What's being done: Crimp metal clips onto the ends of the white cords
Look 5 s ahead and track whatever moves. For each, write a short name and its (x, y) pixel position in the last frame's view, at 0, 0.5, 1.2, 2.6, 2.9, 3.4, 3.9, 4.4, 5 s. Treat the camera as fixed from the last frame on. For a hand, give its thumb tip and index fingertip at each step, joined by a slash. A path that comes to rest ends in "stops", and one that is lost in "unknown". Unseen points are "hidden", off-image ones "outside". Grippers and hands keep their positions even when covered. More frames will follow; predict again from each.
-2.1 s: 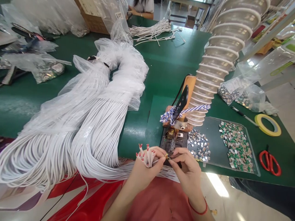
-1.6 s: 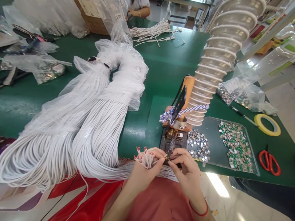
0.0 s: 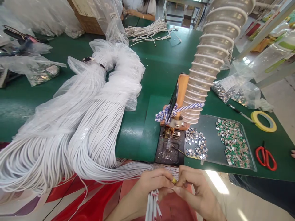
bunch of white cords with red tips: (153, 201) (140, 176) (142, 164) (146, 166) (148, 164) (146, 169) (145, 165) (144, 159) (145, 155)
small metal clip: hidden (197, 148) (167, 159) (174, 157) (167, 157) stops
left hand: (175, 186)/(176, 192) (162, 163)/(163, 170) (161, 159)/(162, 168) (160, 157)/(161, 167) (161, 156)/(162, 165) (161, 155)/(163, 165) (160, 156)/(161, 166) (160, 155)/(160, 164) (161, 153)/(162, 162)
right hand: (174, 184)/(181, 198) (198, 146)/(199, 150) (169, 160)/(167, 164) (176, 158)/(176, 162) (172, 160)/(171, 164) (171, 159)/(170, 164) (171, 161)/(169, 166) (170, 160)/(168, 164) (169, 157)/(169, 162)

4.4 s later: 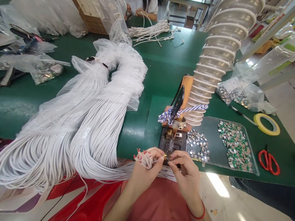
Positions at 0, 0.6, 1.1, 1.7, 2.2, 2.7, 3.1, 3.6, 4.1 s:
bunch of white cords with red tips: (145, 160) (146, 155) (146, 157) (147, 157) (146, 160) (146, 167) (150, 188) (144, 181) (171, 192)
small metal clip: (168, 159) (168, 157) (168, 157) (168, 157) (168, 158) (169, 162) (175, 179) (205, 167) hidden
left hand: (162, 156)/(162, 166) (162, 154)/(163, 163) (162, 154)/(163, 164) (162, 154)/(164, 163) (162, 154)/(163, 165) (163, 159)/(164, 170) (174, 178)/(171, 191) (167, 172)/(170, 184) (189, 196)/(184, 202)
right hand: (171, 161)/(170, 165) (171, 158)/(171, 163) (170, 159)/(170, 164) (170, 159)/(169, 164) (170, 160)/(170, 165) (171, 165)/(172, 171) (178, 178)/(174, 177) (207, 181)/(204, 182) (176, 183)/(175, 192)

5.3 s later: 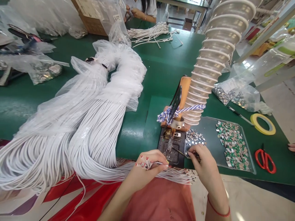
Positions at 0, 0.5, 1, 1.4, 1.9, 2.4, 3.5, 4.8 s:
small metal clip: hidden (194, 149) (170, 163) (168, 159) (175, 158) (167, 156) (167, 157) (168, 159)
left hand: (168, 165)/(170, 169) (167, 165)/(169, 171) (167, 163)/(168, 170) (163, 159)/(164, 167) (161, 157)/(163, 165) stops
right hand: (191, 151)/(190, 156) (195, 148)/(193, 151) (174, 163)/(170, 167) (172, 161)/(168, 164) (178, 158)/(175, 162) (171, 158)/(172, 164) (170, 159)/(170, 164) (171, 162)/(171, 166)

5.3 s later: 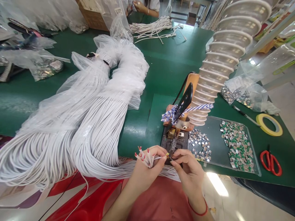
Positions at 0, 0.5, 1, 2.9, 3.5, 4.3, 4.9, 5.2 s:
bunch of white cords with red tips: (147, 158) (146, 159) (145, 161) (192, 176) (193, 178) (169, 195) (149, 188) (151, 199)
left hand: (164, 155)/(166, 162) (164, 154)/(166, 161) (164, 156)/(165, 163) (198, 177)/(197, 171) (192, 188)/(199, 187) (189, 211)/(176, 215) (175, 194)/(172, 220) (172, 182)/(172, 192)
right hand: (173, 160)/(174, 165) (173, 158)/(173, 165) (172, 160)/(173, 166) outside outside (173, 203)/(171, 198) (176, 192)/(175, 198) (174, 177)/(172, 181)

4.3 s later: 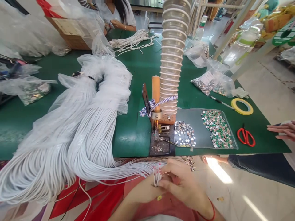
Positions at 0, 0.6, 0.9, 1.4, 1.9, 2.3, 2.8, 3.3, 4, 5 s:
bunch of white cords with red tips: (157, 177) (139, 174) (142, 183) (126, 166) (134, 158) (135, 158) (137, 162) (139, 163) (138, 165) (137, 161)
small metal clip: hidden hidden hidden hidden (176, 139) (161, 152) (159, 150) (163, 148) (158, 148) (158, 150)
left hand: (173, 184)/(168, 194) (159, 173)/(163, 196) (160, 167)/(163, 177) (153, 157)/(155, 160) (157, 154)/(160, 157) (156, 153)/(158, 158) (154, 151)/(156, 156) stops
right hand: (158, 180)/(159, 178) (160, 171)/(161, 178) (159, 161)/(159, 166) (179, 144)/(179, 149) (178, 141)/(176, 141) (162, 153)/(159, 154) (163, 151)/(160, 149) (166, 149)/(162, 148) (161, 150)/(161, 154) (162, 153)/(161, 156)

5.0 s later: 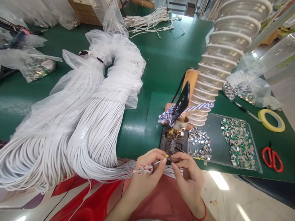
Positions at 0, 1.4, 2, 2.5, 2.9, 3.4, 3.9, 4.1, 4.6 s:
bunch of white cords with red tips: (145, 169) (144, 155) (147, 163) (149, 180) (166, 186) (159, 190) (145, 204) (143, 192) (139, 169)
small metal clip: (170, 160) (169, 156) (171, 162) (183, 180) hidden hidden hidden hidden hidden
left hand: (164, 158)/(165, 167) (165, 157)/(165, 163) (165, 163)/(165, 171) (172, 172)/(178, 182) (182, 188)/(181, 197) (183, 198)/(169, 215) (171, 186)/(176, 186) (172, 181)/(175, 182) (168, 167)/(171, 170)
right hand: (174, 164)/(174, 168) (173, 160)/(175, 167) (175, 165)/(176, 170) (185, 177)/(182, 182) (178, 190)/(178, 193) (184, 196)/(182, 202) (175, 185)/(174, 192) (176, 180)/(177, 191) (197, 149)/(197, 152)

